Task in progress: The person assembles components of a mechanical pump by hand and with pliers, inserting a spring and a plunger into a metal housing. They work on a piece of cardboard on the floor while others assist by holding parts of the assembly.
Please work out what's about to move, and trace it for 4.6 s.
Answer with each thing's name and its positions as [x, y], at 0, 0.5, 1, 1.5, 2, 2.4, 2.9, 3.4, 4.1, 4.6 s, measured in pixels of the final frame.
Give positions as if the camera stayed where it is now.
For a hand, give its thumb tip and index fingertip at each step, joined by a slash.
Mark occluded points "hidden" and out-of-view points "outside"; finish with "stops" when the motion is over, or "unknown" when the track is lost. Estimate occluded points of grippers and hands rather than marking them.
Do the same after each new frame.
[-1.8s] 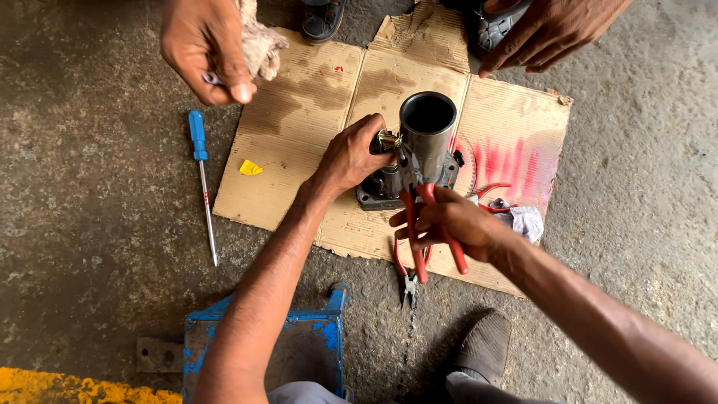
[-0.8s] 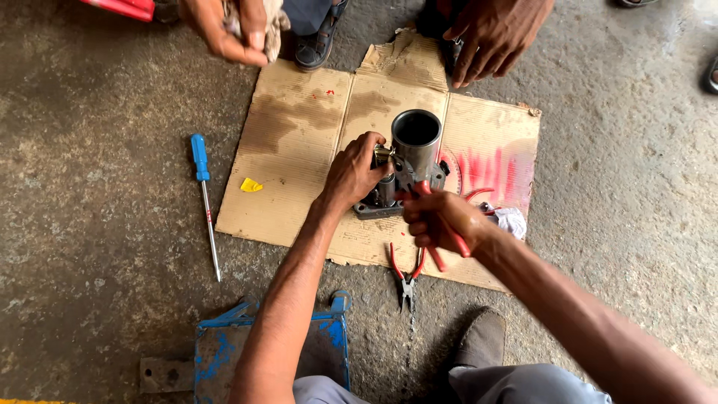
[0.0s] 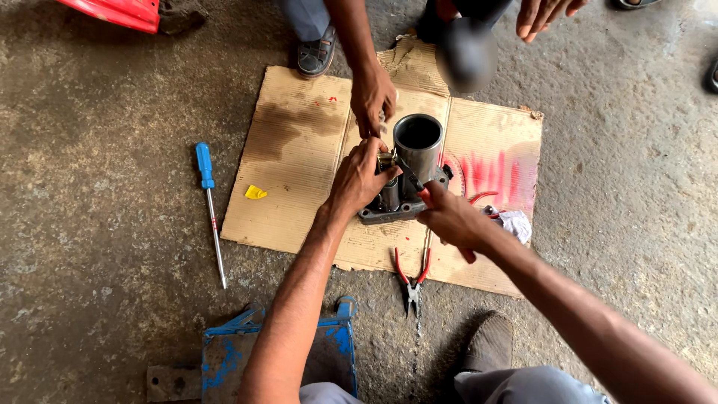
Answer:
large red-handled combination pliers: [429, 200] [441, 220] [443, 220] [458, 222] [462, 222] [459, 221] [458, 215] [453, 214] [437, 197] [454, 163]
brass plunger with linkage head: [385, 162] [389, 156] [390, 162] [393, 160] [389, 162] [395, 155] [400, 153] [402, 154] [408, 142] [407, 145]
left hand: [400, 171]/[382, 149] [399, 167]/[393, 142] [402, 157]/[397, 154] [396, 140]/[390, 147] [394, 147]/[389, 151] [402, 153]/[397, 154] [410, 153]/[403, 154] [405, 156]/[403, 146] [403, 149]/[406, 127] [400, 149]/[407, 130]
right hand: [420, 214]/[423, 198] [438, 232]/[421, 212] [442, 234]/[427, 216] [458, 237]/[444, 220] [464, 237]/[449, 225] [462, 236]/[444, 219] [459, 234]/[441, 214] [455, 231]/[438, 211] [440, 213]/[425, 198] [471, 170]/[449, 158]

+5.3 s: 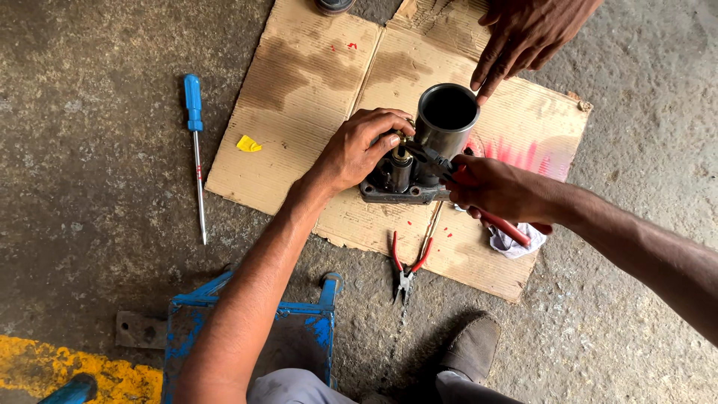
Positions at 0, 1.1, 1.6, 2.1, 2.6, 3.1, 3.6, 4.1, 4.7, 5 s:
large red-handled combination pliers: [458, 182] [450, 193] [447, 199] [442, 203] [445, 194] [444, 198] [440, 209] [411, 206] [422, 199] [422, 198]
left hand: [395, 141]/[407, 131] [394, 139]/[408, 119] [406, 146]/[412, 130] [404, 144]/[411, 127] [397, 137]/[413, 119] [402, 142]/[416, 125] [407, 146]/[410, 118] [408, 142]/[404, 112] stops
right hand: [453, 196]/[451, 194] [452, 195]/[439, 195] [442, 212]/[435, 213] [428, 212]/[429, 210] [443, 204]/[430, 202] [440, 204]/[431, 210] [422, 220]/[447, 179] [400, 215]/[425, 166] [410, 211]/[435, 162] [410, 209]/[436, 159]

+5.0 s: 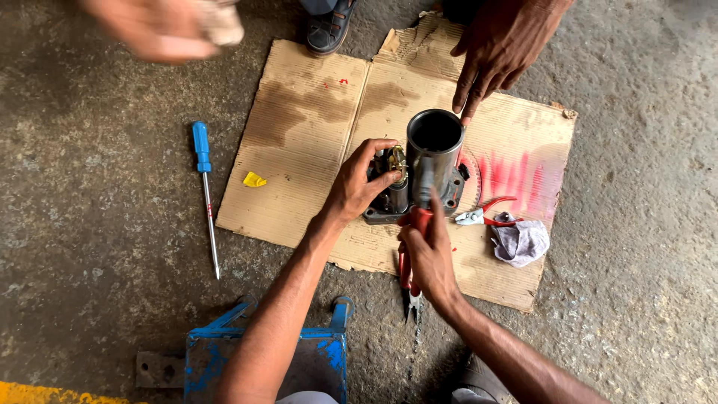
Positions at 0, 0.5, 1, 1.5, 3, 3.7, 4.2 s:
large red-handled combination pliers: [420, 219] [430, 226] [404, 231] [411, 224] [419, 215] [422, 217] [433, 256]
right hand: [409, 230]/[430, 182] [418, 234]/[423, 208] [401, 237]/[388, 224] [404, 225]/[394, 224] [417, 228]/[405, 211] [426, 210]/[406, 212] [428, 267]/[419, 261]

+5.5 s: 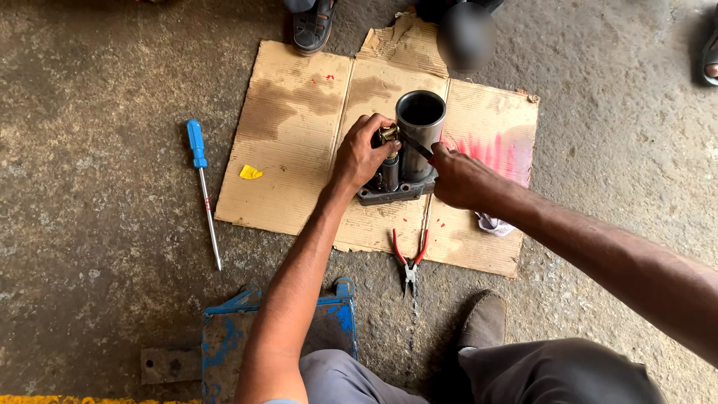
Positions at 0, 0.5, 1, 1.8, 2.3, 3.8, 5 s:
large red-handled combination pliers: [438, 163] [451, 175] [431, 164] [433, 158] [432, 159] [445, 203] [441, 179]
brass plunger with linkage head: [388, 135] [386, 130] [383, 131] [383, 132] [383, 130] [391, 149] [395, 151]
left hand: [399, 144]/[391, 124] [395, 140]/[384, 121] [395, 139]/[385, 123] [396, 138]/[383, 125] [395, 139]/[382, 118] [401, 157]/[391, 142] [379, 130]/[380, 125]
right hand: [451, 182]/[439, 162] [456, 190]/[451, 180] [437, 177]/[429, 161] [438, 171]/[429, 155] [426, 170]/[427, 163] [444, 215]/[436, 204] [440, 187]/[448, 189]

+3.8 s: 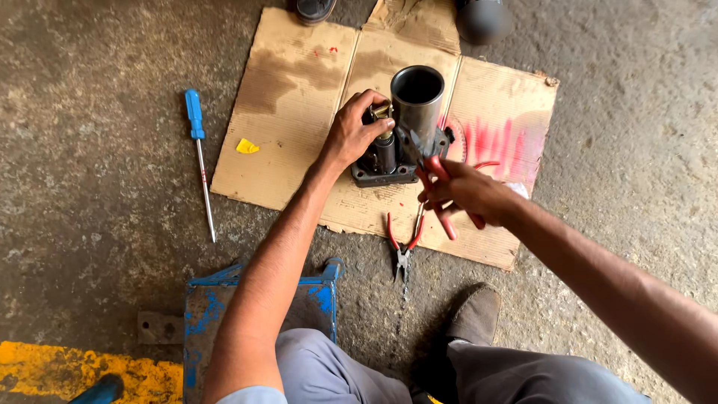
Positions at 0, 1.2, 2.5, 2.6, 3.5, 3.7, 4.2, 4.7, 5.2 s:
large red-handled combination pliers: [433, 175] [432, 149] [454, 168] [437, 165] [404, 152] [402, 153] [399, 156] [392, 160] [398, 159]
brass plunger with linkage head: [381, 113] [385, 115] [381, 112] [378, 111] [371, 119] stops
left hand: [391, 123]/[382, 105] [368, 92]/[371, 86] [346, 89]/[363, 93] [350, 89]/[363, 94] [343, 88]/[366, 106] [347, 89]/[368, 111] [342, 88]/[368, 109] [349, 86]/[374, 116] [351, 84]/[377, 116]
right hand: [430, 187]/[425, 175] [430, 158]/[439, 160] [437, 176]/[434, 177] [420, 174]/[418, 177] [409, 174]/[391, 172] [406, 171]/[390, 172] [399, 176]/[383, 176] [389, 174]/[374, 176] [391, 175]/[389, 186]

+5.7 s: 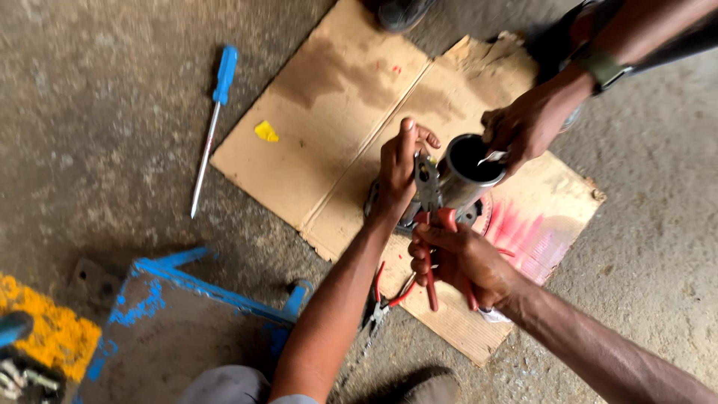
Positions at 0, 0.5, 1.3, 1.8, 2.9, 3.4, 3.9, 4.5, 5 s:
large red-handled combination pliers: [434, 219] [402, 128] [442, 193] [449, 190] [429, 171] [421, 148] [409, 162] [420, 178] [398, 117]
brass plunger with linkage head: [425, 164] [424, 147] [424, 145] [429, 145] [425, 134] [430, 120] [426, 127] [424, 139] [430, 120]
left hand: [406, 121]/[434, 149] [396, 133]/[404, 135] [436, 164]/[413, 131] [434, 167]/[418, 135] [449, 155]/[427, 131] [448, 149]/[426, 130] [441, 141]/[418, 128] [441, 136]/[417, 133] [435, 142]/[416, 131]
right hand: [422, 228]/[419, 233] [380, 133]/[380, 140] [451, 239]/[429, 205] [459, 227]/[439, 206] [414, 197]/[403, 190] [391, 148]/[393, 162] [397, 184]/[393, 161] [404, 195]/[397, 189] [369, 98]/[369, 112]

